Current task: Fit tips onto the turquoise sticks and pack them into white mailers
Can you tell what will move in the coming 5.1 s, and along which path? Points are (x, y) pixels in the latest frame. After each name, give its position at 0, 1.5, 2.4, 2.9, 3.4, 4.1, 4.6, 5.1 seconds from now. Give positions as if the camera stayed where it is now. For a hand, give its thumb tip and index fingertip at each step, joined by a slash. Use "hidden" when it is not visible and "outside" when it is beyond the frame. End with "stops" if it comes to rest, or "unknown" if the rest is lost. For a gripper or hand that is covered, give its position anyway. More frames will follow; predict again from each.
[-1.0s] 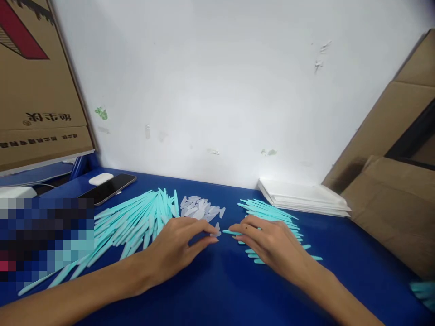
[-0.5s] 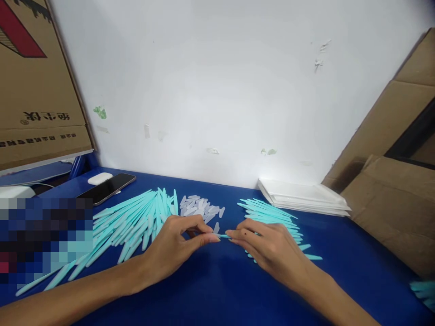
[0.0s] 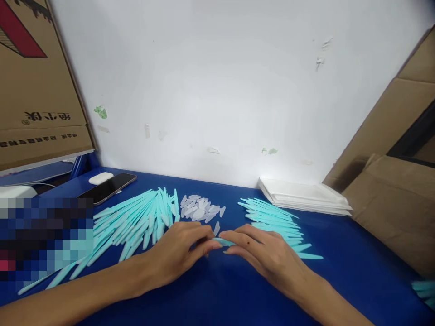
turquoise stick: hidden (243, 236) (238, 222) (233, 230) (234, 230) (221, 237) (220, 247) (224, 247)
translucent plastic tip: (217, 229) (217, 229) (214, 228) (210, 228) (214, 228) (210, 234) hidden hidden
left hand: (219, 244)/(210, 253) (164, 200)/(160, 201) (206, 253)/(226, 248) (203, 234)/(220, 221) (205, 234)/(220, 225) (211, 241)/(222, 226) (212, 249)/(221, 248) (207, 250)/(219, 244)
right hand: (234, 250)/(220, 236) (251, 232)/(248, 228) (244, 224)/(246, 225) (241, 234)/(232, 228) (238, 239)/(232, 223) (231, 241)/(229, 240) (225, 248)/(229, 252) (229, 246)/(231, 243)

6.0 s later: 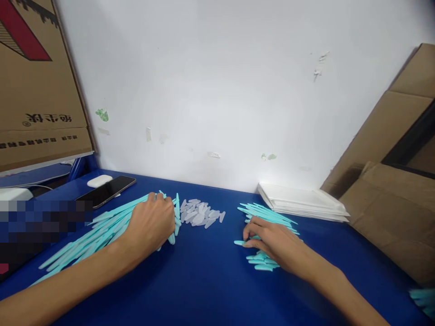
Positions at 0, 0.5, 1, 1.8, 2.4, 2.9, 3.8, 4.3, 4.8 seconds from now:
turquoise stick: (240, 243) (239, 231) (237, 234) (234, 237) (231, 231) (228, 236) (217, 247) (240, 235) (164, 186)
translucent plastic tip: hidden hidden hidden hidden hidden (216, 233) (214, 246) hidden hidden
left hand: (163, 209)/(163, 215) (182, 225)/(200, 211) (184, 221)/(181, 226) (193, 226)/(197, 220) (193, 225)/(197, 229) (193, 234)/(211, 232) (202, 245)/(215, 249) (204, 245)/(215, 243) (152, 203)/(155, 208)
right hand: (247, 240)/(248, 243) (244, 232)/(248, 235) (243, 238)/(244, 238) (240, 239)/(238, 241) (242, 236)/(231, 231) (241, 239)/(228, 233) (242, 253)/(216, 243) (239, 246)/(224, 239) (252, 230)/(247, 231)

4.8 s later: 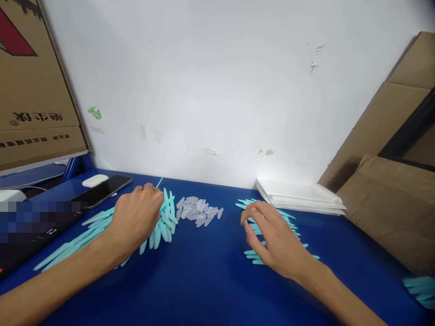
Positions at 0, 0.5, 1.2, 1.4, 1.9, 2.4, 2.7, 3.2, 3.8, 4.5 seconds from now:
turquoise stick: hidden (252, 233) (254, 236) (248, 234) (234, 226) (227, 237) (226, 241) (212, 197) hidden hidden
left hand: (147, 202)/(150, 207) (148, 212)/(150, 226) (183, 224)/(195, 220) (182, 225)/(191, 226) (198, 229)/(208, 227) (206, 240)/(218, 235) (205, 243)/(220, 239) (192, 224)/(208, 211) (162, 212)/(160, 222) (177, 215)/(180, 216)
right hand: (247, 225)/(242, 226) (253, 214)/(249, 214) (261, 235)/(263, 236) (254, 231)/(258, 236) (242, 229)/(235, 226) (235, 240)/(226, 235) (231, 250)/(223, 239) (249, 221)/(243, 216) (242, 223)/(253, 239) (238, 228)/(254, 246)

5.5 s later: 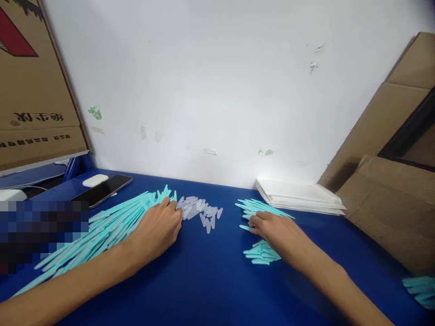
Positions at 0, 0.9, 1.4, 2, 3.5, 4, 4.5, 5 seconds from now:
turquoise stick: (247, 228) (237, 224) (232, 232) (234, 239) (180, 197) hidden hidden hidden
translucent plastic tip: hidden (195, 216) (215, 227) (220, 240) hidden hidden hidden hidden
left hand: (179, 216)/(176, 223) (191, 213)/(191, 218) (206, 228)/(210, 232) (209, 241)/(216, 244) (171, 207)/(165, 214) (189, 223)/(193, 217) (188, 224)/(194, 223) (190, 224)/(195, 226)
right hand: (256, 228)/(257, 232) (246, 227)/(241, 228) (238, 233)/(233, 230) (233, 244)/(222, 223) (248, 220)/(241, 210) (257, 224)/(256, 219) (258, 222)/(259, 218) (272, 217)/(260, 217)

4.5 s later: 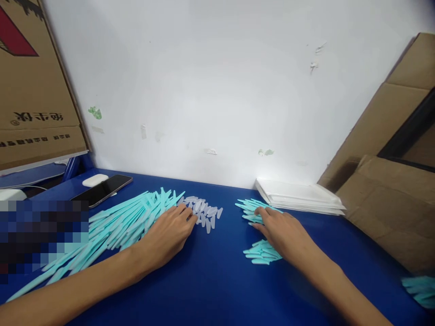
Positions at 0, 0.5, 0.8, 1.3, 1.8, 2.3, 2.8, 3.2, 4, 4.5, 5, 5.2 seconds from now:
left hand: (188, 223)/(194, 223) (190, 224)/(195, 226) (190, 225)/(196, 225) (191, 227)/(196, 229) (191, 228)/(196, 230) (192, 229)/(196, 231) (195, 230)/(198, 233) stops
right hand: (258, 222)/(259, 217) (272, 217)/(260, 217) (262, 210)/(255, 201) (259, 207)/(262, 215) (255, 210)/(258, 216) (254, 210)/(258, 216) (255, 210)/(258, 216) (259, 206)/(259, 207) (249, 220)/(258, 220) (250, 225)/(270, 230) (264, 229)/(263, 224) (265, 228)/(265, 225)

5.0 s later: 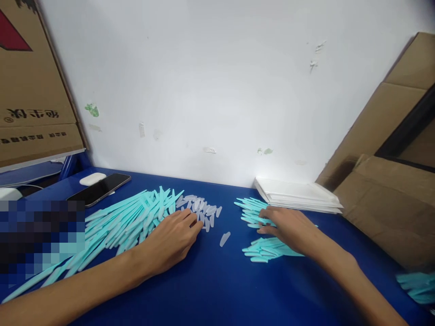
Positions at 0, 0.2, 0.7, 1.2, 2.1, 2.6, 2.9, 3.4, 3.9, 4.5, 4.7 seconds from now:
right hand: (263, 228)/(261, 223) (264, 226)/(263, 223) (263, 213)/(258, 212) (256, 213)/(250, 213) (253, 213)/(253, 220) (238, 231)/(249, 225) (243, 223)/(248, 220) (262, 215)/(263, 218) (275, 215)/(258, 210) (253, 208)/(258, 220) (245, 216)/(253, 230)

